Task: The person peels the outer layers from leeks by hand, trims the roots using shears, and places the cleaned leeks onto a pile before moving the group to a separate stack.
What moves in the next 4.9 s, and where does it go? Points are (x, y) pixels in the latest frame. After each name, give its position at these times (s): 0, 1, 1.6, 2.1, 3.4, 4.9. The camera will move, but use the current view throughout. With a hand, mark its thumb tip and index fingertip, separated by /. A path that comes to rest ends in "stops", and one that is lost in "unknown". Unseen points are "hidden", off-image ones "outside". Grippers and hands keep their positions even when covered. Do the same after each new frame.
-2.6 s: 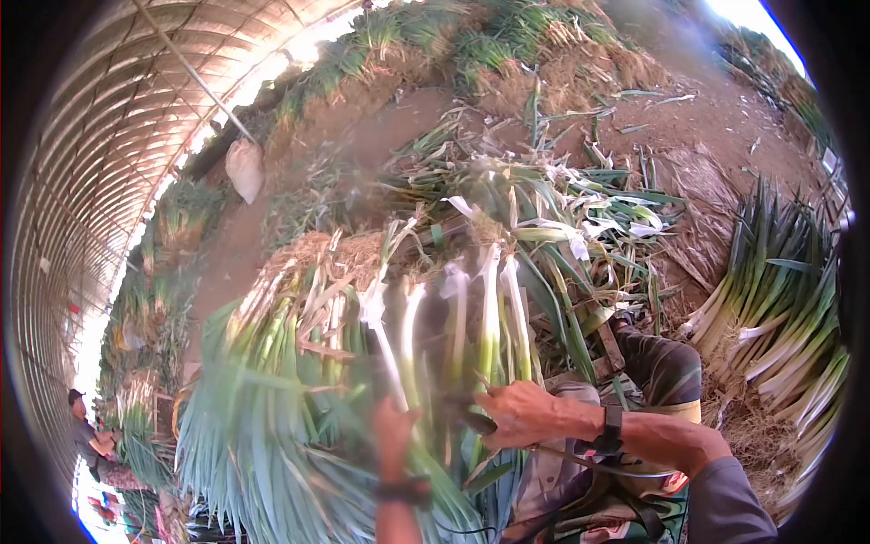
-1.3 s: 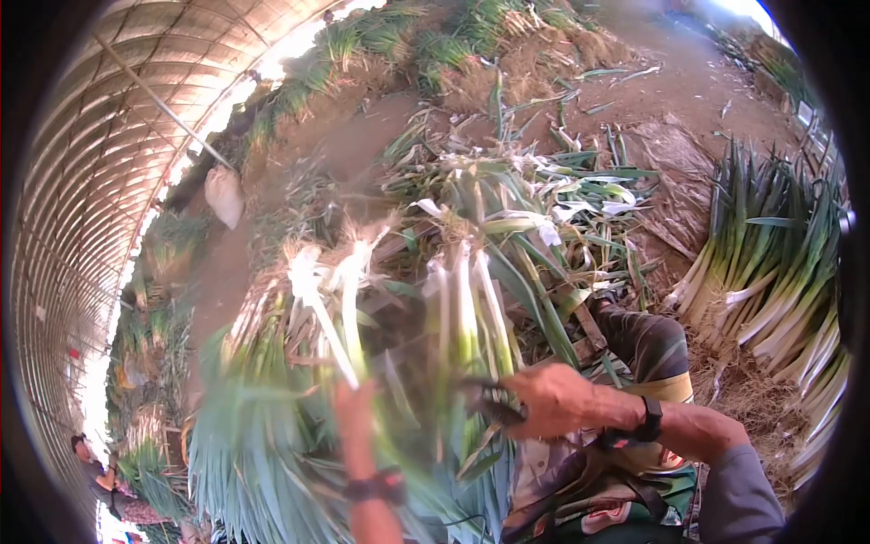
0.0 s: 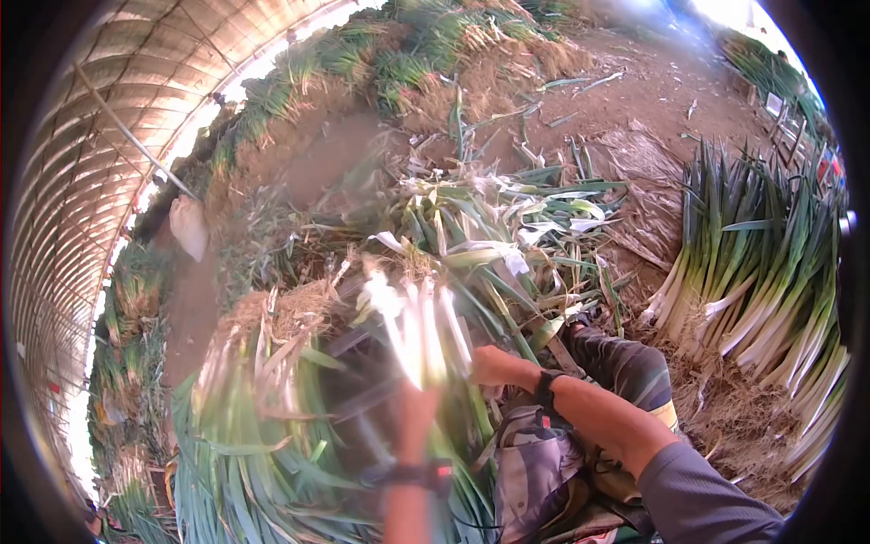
bunch of peeled white leeks: (428, 388) (431, 394) (423, 394) (411, 399) (431, 407) (398, 428)
left hand: (434, 385)/(416, 380) (419, 396)/(408, 393) (420, 394)/(407, 392) (410, 403)/(405, 396) (452, 416)/(447, 398) (432, 435)/(391, 422)
right hand: (471, 379)/(480, 376) (457, 370)/(464, 370) (432, 360)/(433, 370) (421, 379)/(428, 384) (432, 396)/(424, 389) (439, 394)/(440, 320)

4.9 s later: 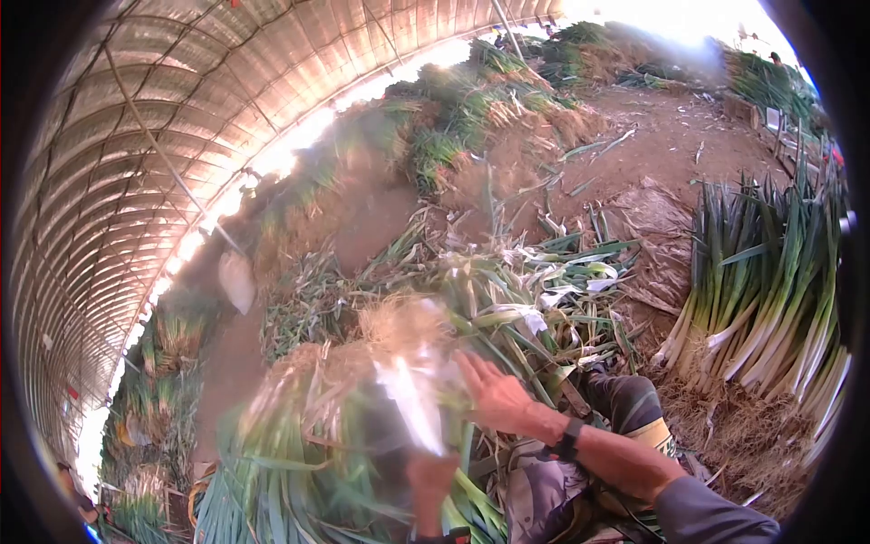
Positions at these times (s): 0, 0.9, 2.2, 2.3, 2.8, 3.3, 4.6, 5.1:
bunch of peeled white leeks: (428, 449) (450, 488) (479, 476) (481, 473) (486, 473) (489, 468) (498, 468) (504, 474)
handful of leek skins and outer leaves: hidden (529, 227) (504, 476) (505, 466) (528, 330) (527, 423) (537, 267) (523, 410)
left hand: (456, 455)/(423, 445) (472, 507)/(449, 489) (504, 491)/(471, 480) (504, 493)/(470, 479) (505, 495)/(475, 481) (509, 493)/(477, 480) (512, 491)/(484, 484) (518, 490)/(483, 476)
right hand: (460, 410)/(462, 353) (540, 185)/(541, 188) (490, 444)/(482, 444) (493, 444)/(485, 440) (529, 296)/(514, 290) (493, 389)/(473, 374) (525, 226)/(519, 223) (494, 382)/(475, 379)

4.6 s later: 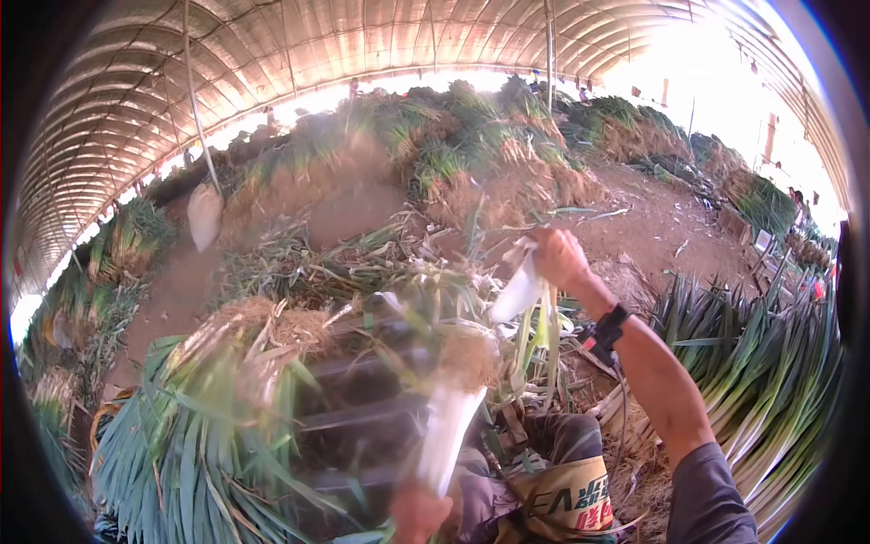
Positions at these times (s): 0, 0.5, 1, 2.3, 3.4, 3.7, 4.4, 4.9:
bunch of peeled white leeks: (435, 469) (439, 476) (435, 478) (415, 476) (348, 488) (309, 498) (338, 498) (314, 491)
handful of leek skins and outer leaves: (527, 288) (483, 413) (480, 431) (542, 227) (452, 303) (473, 341) (453, 310) (427, 434)
left hand: (445, 495)/(418, 482) (451, 496)/(418, 474) (450, 497)/(416, 472) (426, 498)/(404, 479) (358, 504)/(361, 496) (315, 510)/(322, 504) (338, 506)/(350, 511) (325, 507)/(321, 485)
right hand: (530, 250)/(524, 245) (462, 380)/(444, 372) (446, 408)/(442, 400) (555, 207)/(556, 195) (468, 276)/(466, 276) (470, 313)/(452, 304) (467, 286)/(469, 278) (421, 422)/(418, 416)

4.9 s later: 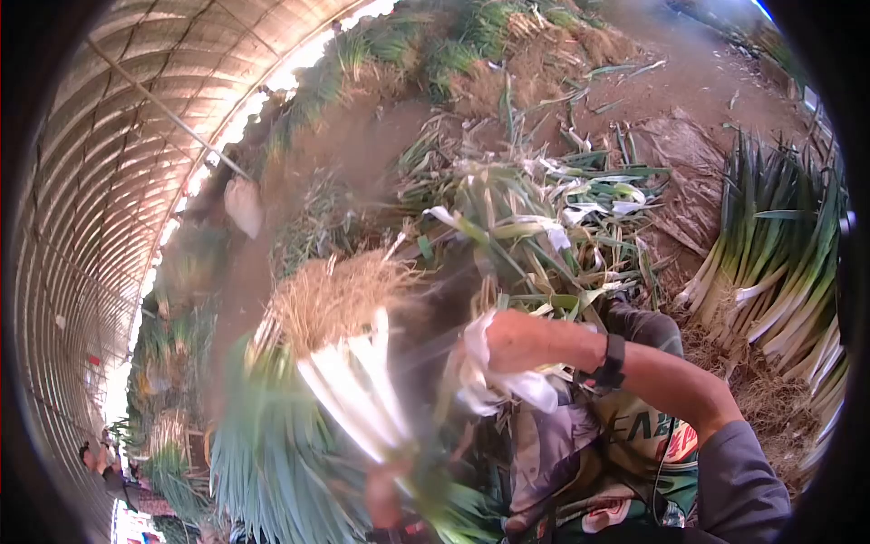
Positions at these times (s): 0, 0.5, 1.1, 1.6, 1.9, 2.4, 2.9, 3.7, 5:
bunch of peeled white leeks: (394, 452) (307, 452) (296, 464) (289, 482) (291, 483) (321, 447) (253, 411) (523, 278) (609, 380)
handful of leek skins and outer leaves: (489, 378) (491, 397) (443, 424) (492, 291) (545, 120) hidden hidden hidden hidden
left hand: (405, 467)/(402, 442) (305, 455)/(309, 427) (295, 472)/(295, 435) (291, 496)/(283, 454) (292, 496)/(281, 452) (322, 448)/(310, 429) (229, 389)/(212, 379) (565, 264)/(557, 237) (612, 388)/(605, 372)
right hand: (479, 366)/(477, 358) (491, 374)/(493, 374) (431, 407)/(386, 383) (496, 257)/(482, 247) (501, 134)/(476, 112) (459, 289)/(454, 273) (516, 363)/(516, 350) (694, 419)/(700, 388) (693, 400)/(688, 367)

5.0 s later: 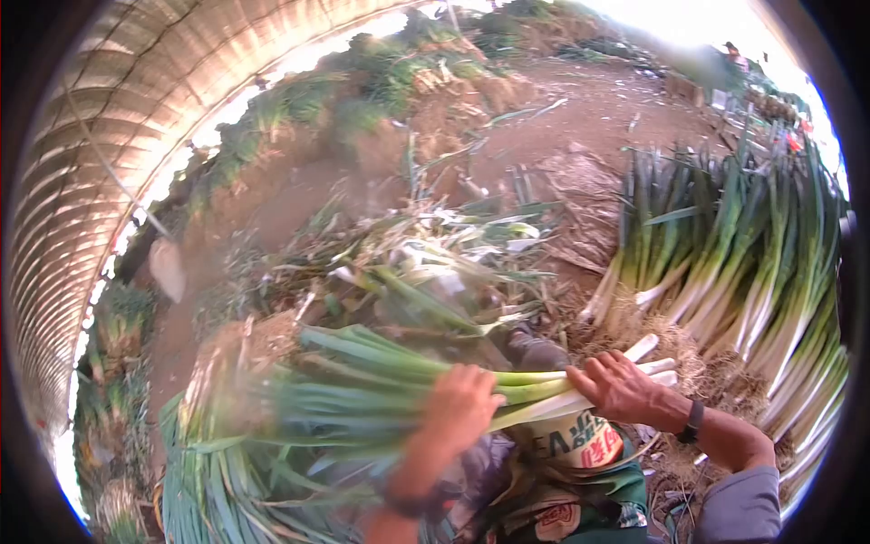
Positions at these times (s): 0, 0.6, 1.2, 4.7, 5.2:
bunch of peeled white leeks: (496, 394) (489, 401) (491, 400) hidden (766, 287)
left hand: (500, 401)/(490, 387) (496, 409)/(491, 400) (504, 429)/(503, 421) unknown

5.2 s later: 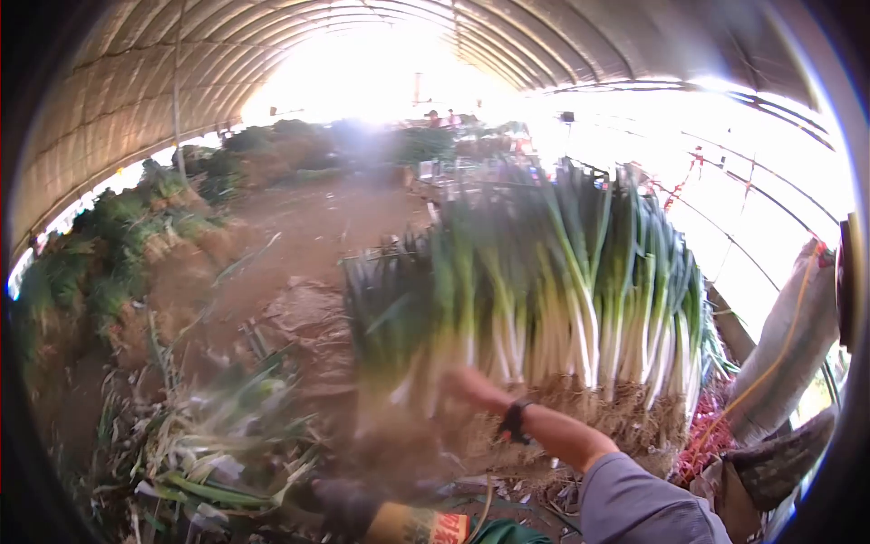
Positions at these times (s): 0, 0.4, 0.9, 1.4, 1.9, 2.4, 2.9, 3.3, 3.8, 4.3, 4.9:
dark metal shears: hidden hidden (275, 543) (274, 536) (264, 541) outside outside outside outside outside (241, 543)

